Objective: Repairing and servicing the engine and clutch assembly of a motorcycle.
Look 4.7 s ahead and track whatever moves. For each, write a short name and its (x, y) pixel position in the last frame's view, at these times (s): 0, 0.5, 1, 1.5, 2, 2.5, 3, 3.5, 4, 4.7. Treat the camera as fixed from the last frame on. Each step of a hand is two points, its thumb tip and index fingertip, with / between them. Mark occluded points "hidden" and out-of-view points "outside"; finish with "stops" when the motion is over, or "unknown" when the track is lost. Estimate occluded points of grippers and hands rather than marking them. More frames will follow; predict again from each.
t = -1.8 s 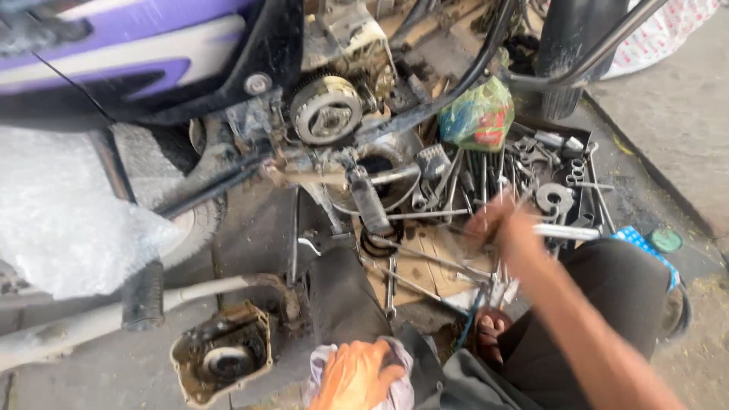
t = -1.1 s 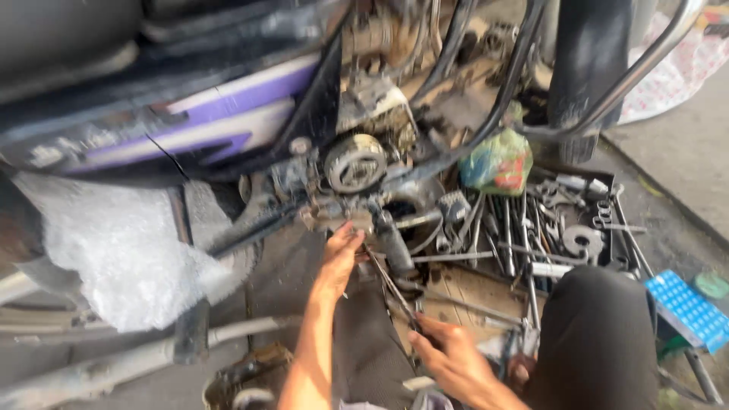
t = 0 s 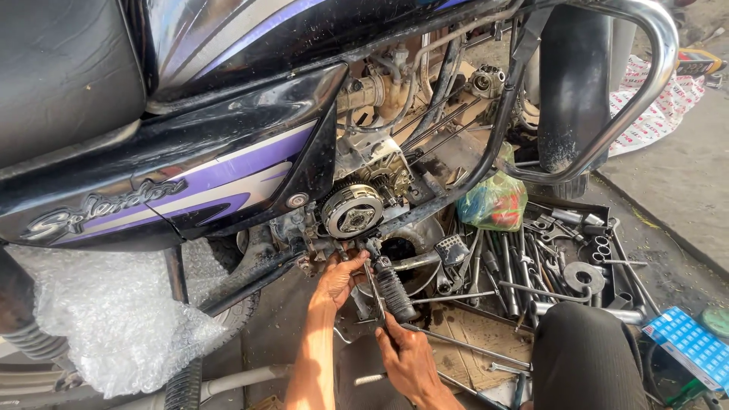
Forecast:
T-handle socket wrench: (377, 298) (385, 319) (381, 307) (385, 305) (380, 302) (379, 304) stops
left hand: (364, 254)/(358, 248) (367, 261)/(357, 252) (388, 323)/(393, 320) (383, 312)/(389, 308) (386, 312)/(387, 308) (386, 314)/(382, 303) (387, 311)/(381, 300) stops
right hand: (377, 330)/(377, 308) (415, 358)/(400, 355) (420, 348)/(390, 367) (418, 343)/(392, 366) (414, 350)/(394, 369) (414, 355)/(405, 375) (415, 351)/(396, 368) (411, 360)/(400, 371) (413, 361)/(406, 365) (407, 363)/(409, 361)

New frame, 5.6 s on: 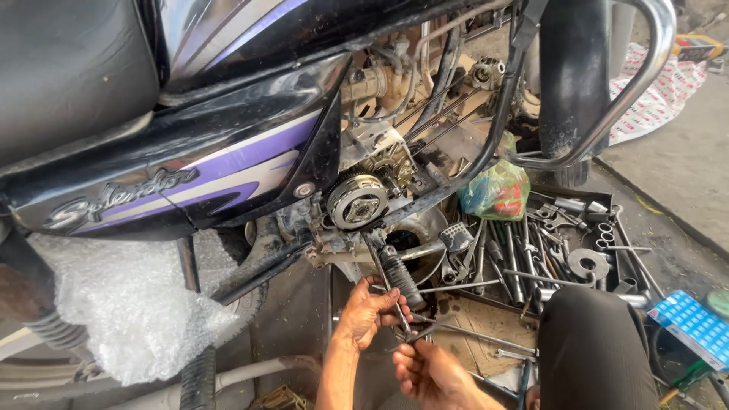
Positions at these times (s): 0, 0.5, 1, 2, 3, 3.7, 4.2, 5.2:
T-handle socket wrench: (388, 289) (392, 291) (394, 294) (391, 293) (394, 289) (389, 293) (386, 281) (407, 321)
left hand: (398, 290)/(389, 280) (400, 290)/(389, 278) (400, 288)/(389, 279) (400, 287)/(388, 276) (400, 285)/(386, 274) (395, 291)/(388, 287) (411, 310)/(413, 299) (401, 312)/(401, 316)
right hand: (424, 337)/(407, 352) (421, 346)/(416, 357) (419, 332)/(408, 354) (427, 341)/(416, 354) (426, 325)/(407, 347) (397, 358)/(418, 337) (401, 344)/(404, 331) (427, 368)/(429, 354)

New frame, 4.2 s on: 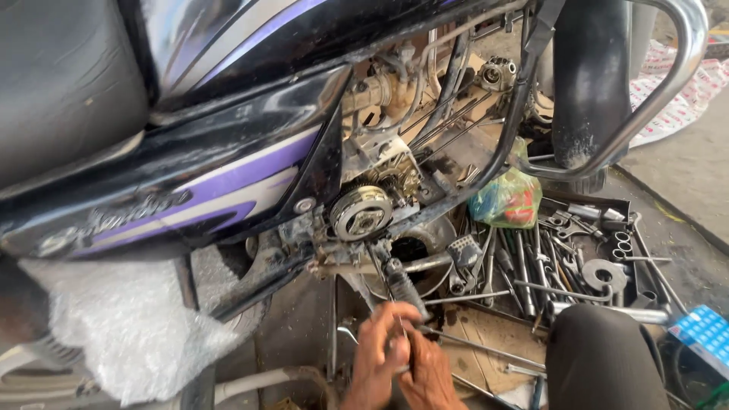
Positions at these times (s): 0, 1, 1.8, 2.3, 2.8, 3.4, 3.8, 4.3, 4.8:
T-handle socket wrench: (387, 294) (409, 333) (438, 261) (437, 265) (442, 273) (439, 270) (442, 274) stops
left hand: (410, 332)/(414, 315) (401, 330)/(402, 332) (448, 272)/(444, 261) (452, 271)/(452, 261) (451, 272)/(450, 264) stops
right hand: (403, 356)/(407, 343) (430, 382)/(432, 368) (457, 315)/(461, 299) (460, 306)/(455, 302) (482, 323)/(463, 343) (485, 320)/(458, 345) (492, 318)/(470, 342) (485, 335)/(482, 334) (480, 331)/(468, 336)

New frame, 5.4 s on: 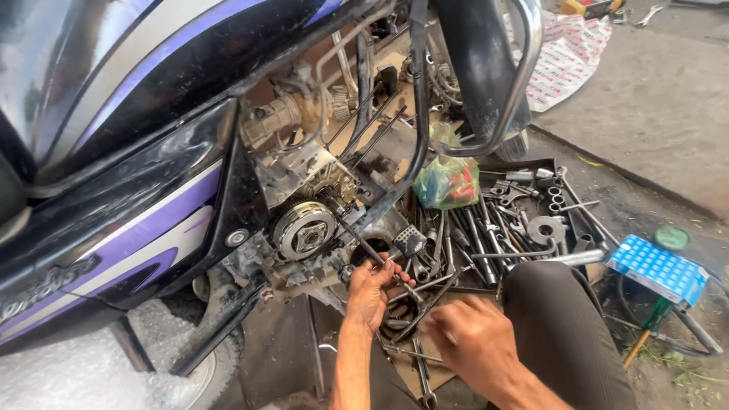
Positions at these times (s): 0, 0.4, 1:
T-handle socket wrench: (387, 268) (381, 256) (380, 249)
left hand: (389, 260)/(387, 255) (406, 289)/(391, 274) (447, 293)/(403, 254)
right hand: (428, 319)/(432, 310) (416, 307)/(411, 277) (405, 288)/(414, 278)

